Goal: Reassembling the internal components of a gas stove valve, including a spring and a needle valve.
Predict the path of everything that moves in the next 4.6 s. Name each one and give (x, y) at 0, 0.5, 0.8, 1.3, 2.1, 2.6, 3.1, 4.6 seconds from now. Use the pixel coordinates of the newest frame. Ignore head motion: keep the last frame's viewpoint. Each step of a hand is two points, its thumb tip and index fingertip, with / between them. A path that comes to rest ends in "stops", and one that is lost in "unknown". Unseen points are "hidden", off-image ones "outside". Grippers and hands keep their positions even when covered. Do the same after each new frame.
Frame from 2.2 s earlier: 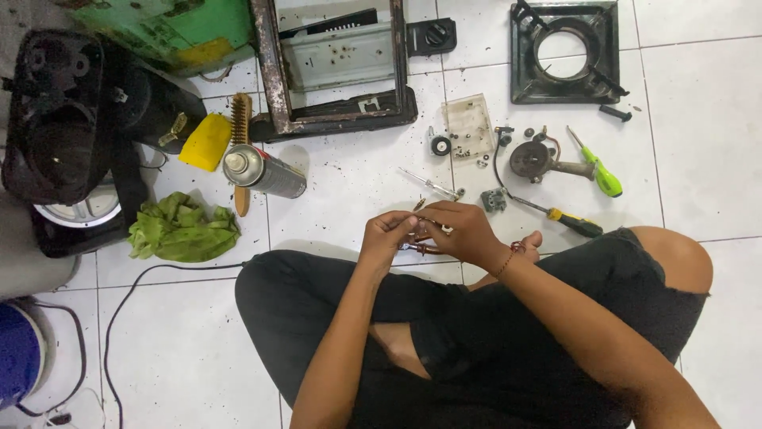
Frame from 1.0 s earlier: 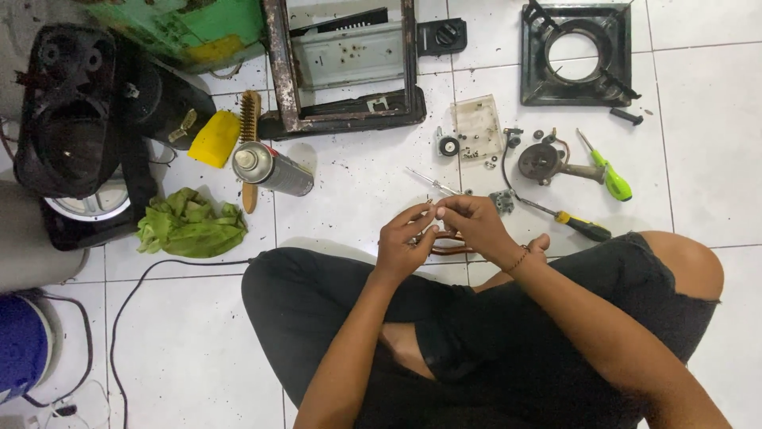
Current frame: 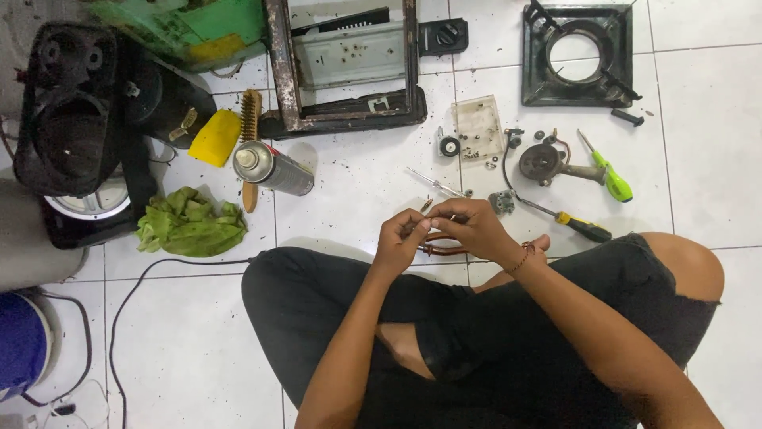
left hand: (426, 222)/(430, 231) (421, 220)/(428, 218) stops

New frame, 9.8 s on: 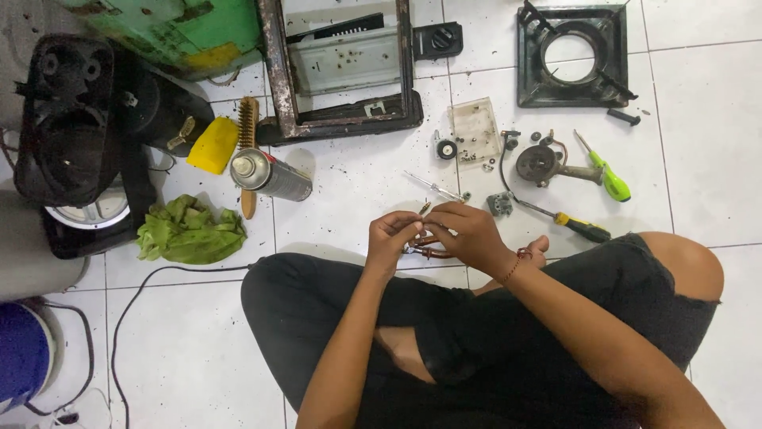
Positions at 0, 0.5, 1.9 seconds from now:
right hand: (429, 225)/(425, 220) (428, 225)/(426, 222) (488, 189)/(487, 189)

